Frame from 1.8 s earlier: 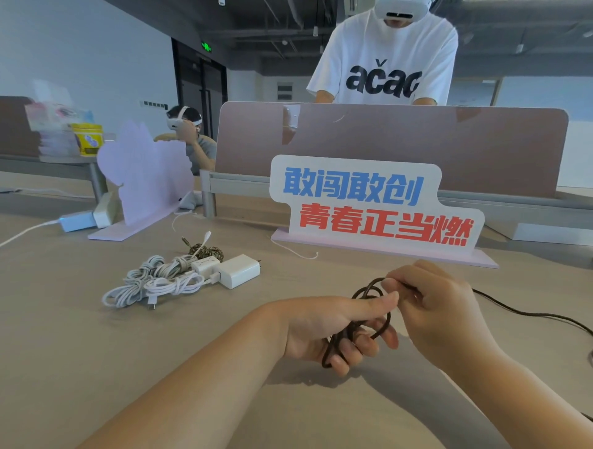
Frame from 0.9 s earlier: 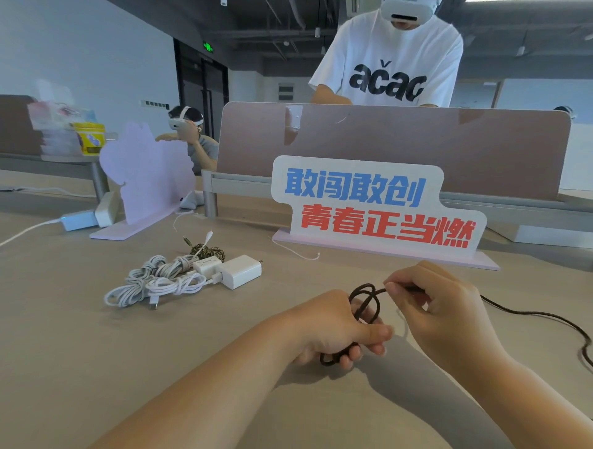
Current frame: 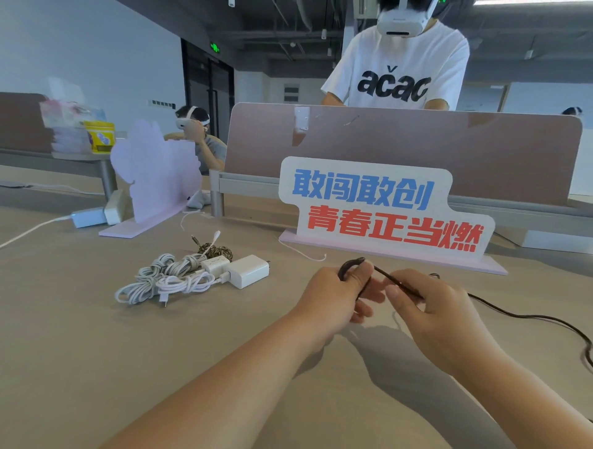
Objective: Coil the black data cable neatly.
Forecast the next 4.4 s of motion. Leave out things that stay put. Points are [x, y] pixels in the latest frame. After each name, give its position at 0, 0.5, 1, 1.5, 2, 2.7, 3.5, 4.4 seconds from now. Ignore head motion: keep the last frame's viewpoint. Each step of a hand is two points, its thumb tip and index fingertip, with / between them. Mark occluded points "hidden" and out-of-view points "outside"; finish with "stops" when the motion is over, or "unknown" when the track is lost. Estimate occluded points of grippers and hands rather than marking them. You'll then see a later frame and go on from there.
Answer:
black data cable: [354, 274] [332, 272] [341, 283] [370, 325] [324, 268] [347, 319] [329, 277] [339, 282]
left hand: [365, 259]/[383, 282] [316, 227]/[347, 245] [355, 272]/[349, 307] [399, 287]/[400, 345] [305, 231]/[341, 236] [370, 261]/[368, 318] [323, 235]/[350, 262] [360, 262]/[351, 305]
right hand: [386, 287]/[381, 290] [384, 294]/[387, 328] [364, 318]/[368, 310] [397, 274]/[387, 290] [386, 286]/[388, 314] [375, 302]/[385, 302] [384, 291]/[380, 306] [371, 299]/[377, 306]

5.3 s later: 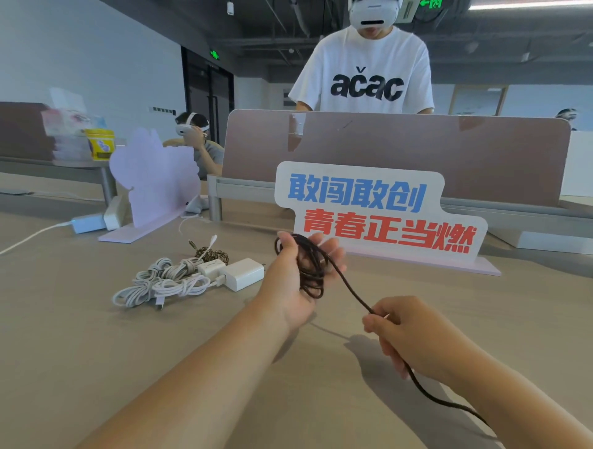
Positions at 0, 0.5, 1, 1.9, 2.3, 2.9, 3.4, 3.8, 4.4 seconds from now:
black data cable: [310, 266] [317, 271] [378, 342] [344, 285] [326, 287] [387, 337] [370, 296] [315, 280] [347, 318]
left hand: [287, 227]/[325, 236] [332, 252]/[333, 290] [390, 263]/[423, 385] [348, 250]/[347, 293] [334, 257]/[325, 289] [396, 286]/[389, 338] [353, 270]/[376, 271] [329, 247]/[345, 265] [361, 267]/[352, 324]
right hand: [363, 314]/[363, 331] [356, 305]/[362, 308] [388, 274]/[390, 278] [351, 314]/[357, 337] [356, 319]/[360, 334] [378, 293]/[374, 307] [374, 312]/[376, 337] [366, 313]/[374, 340] [363, 313]/[361, 323]

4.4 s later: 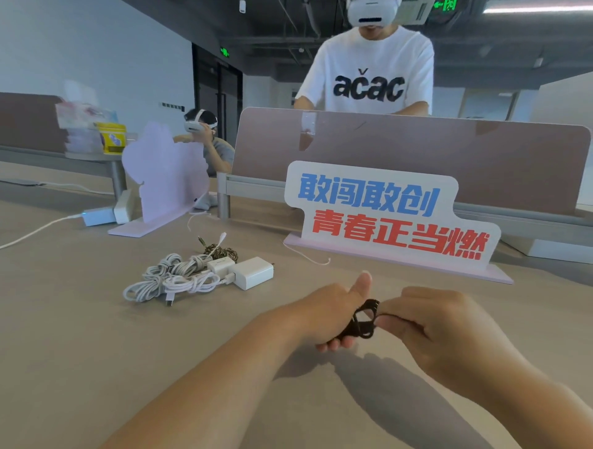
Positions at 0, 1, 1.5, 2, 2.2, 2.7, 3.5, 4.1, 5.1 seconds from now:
black data cable: [361, 322] [362, 298] [336, 281] [362, 272] [359, 292] [371, 308] [378, 328] [371, 316] [378, 308]
left hand: [377, 271]/[365, 328] [381, 273]/[396, 292] [352, 260]/[362, 270] [362, 260]/[372, 277] [361, 258]/[387, 277] [374, 277]/[389, 283] [387, 286]/[398, 308] [376, 275]/[383, 297] [382, 274]/[393, 277]
right hand: [379, 318]/[376, 328] [379, 298]/[381, 335] [383, 299]/[391, 335] [367, 312]/[356, 292] [369, 285]/[362, 278] [382, 289]/[385, 301] [387, 293]/[389, 307] [386, 299]/[373, 297] [391, 298]/[396, 281]

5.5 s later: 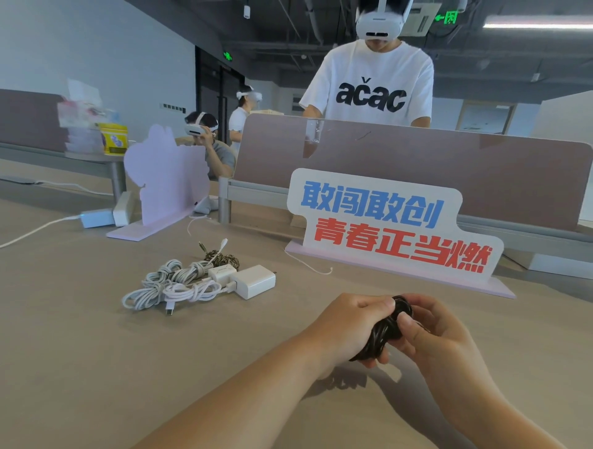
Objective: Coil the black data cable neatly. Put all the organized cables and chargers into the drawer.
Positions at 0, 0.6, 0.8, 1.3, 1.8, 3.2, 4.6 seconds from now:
black data cable: [384, 329] [373, 318] [372, 313] [368, 304] [371, 332] [215, 299] [240, 281]
brown braided cable: [222, 260] [222, 260] [222, 260] [222, 260] [222, 260] [222, 260] [269, 285]
coiled grey-white cable: [154, 286] [154, 286] [154, 286] [154, 286] [154, 286] [156, 290] [214, 346]
white chargers with coiled cables: [225, 281] [225, 281] [225, 281] [225, 281] [225, 281] [236, 273] [235, 314]
left hand: [391, 296]/[404, 307] [387, 296]/[395, 312] [393, 296]/[411, 317] [385, 282]/[399, 299] [377, 339]/[377, 320] [233, 292]/[226, 280] [259, 276]/[247, 285]
right hand: [394, 318]/[393, 301] [403, 301]/[387, 310] [399, 306]/[391, 313] [398, 302]/[393, 316] [391, 318]/[390, 330] [247, 276]/[256, 253] [266, 294]/[264, 268]

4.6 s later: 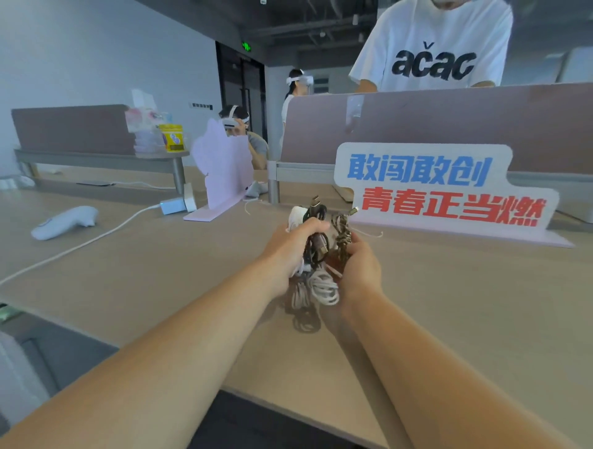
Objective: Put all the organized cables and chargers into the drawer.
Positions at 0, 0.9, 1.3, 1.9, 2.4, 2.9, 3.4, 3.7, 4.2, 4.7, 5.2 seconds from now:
black data cable: [315, 236] [587, 245] outside outside outside outside outside outside outside outside hidden
brown braided cable: [341, 237] hidden hidden hidden hidden hidden hidden hidden hidden outside hidden
coiled grey-white cable: [300, 289] [545, 325] outside outside outside outside outside outside outside outside outside
white chargers with coiled cables: [313, 264] [556, 288] outside outside outside outside outside outside outside outside hidden
left hand: [334, 228]/[322, 238] outside/[580, 226] unknown
right hand: [339, 245]/[332, 225] outside/[560, 228] outside outside unknown

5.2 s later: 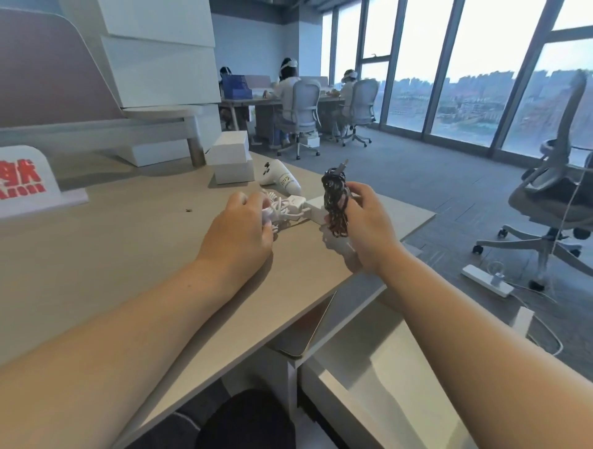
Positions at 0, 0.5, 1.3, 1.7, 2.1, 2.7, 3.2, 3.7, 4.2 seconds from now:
black data cable: [335, 199] [404, 315] [397, 422] [407, 446] stops
brown braided cable: [339, 218] [418, 341] outside [422, 427] outside outside stops
coiled grey-white cable: [270, 216] [229, 223] [229, 223] [229, 223] [229, 223] [229, 223] [229, 223] [234, 228] [214, 225]
white chargers with coiled cables: [294, 209] [294, 209] [294, 209] [294, 209] [294, 209] [294, 209] [294, 209] [261, 220] [265, 223]
left hand: [270, 218]/[268, 202] [355, 261]/[363, 236] [384, 265]/[391, 238] [382, 266]/[390, 238] [382, 265]/[389, 238] [383, 266]/[389, 237] [301, 221]/[306, 203] [222, 243]/[226, 246] [210, 216]/[217, 211]
right hand: [341, 194]/[338, 185] [404, 312]/[401, 292] [420, 433]/[396, 388] [403, 412]/[382, 412] [408, 417]/[383, 390] [416, 414]/[371, 420] [383, 265]/[360, 264] [282, 229]/[259, 211] [290, 227]/[265, 210]

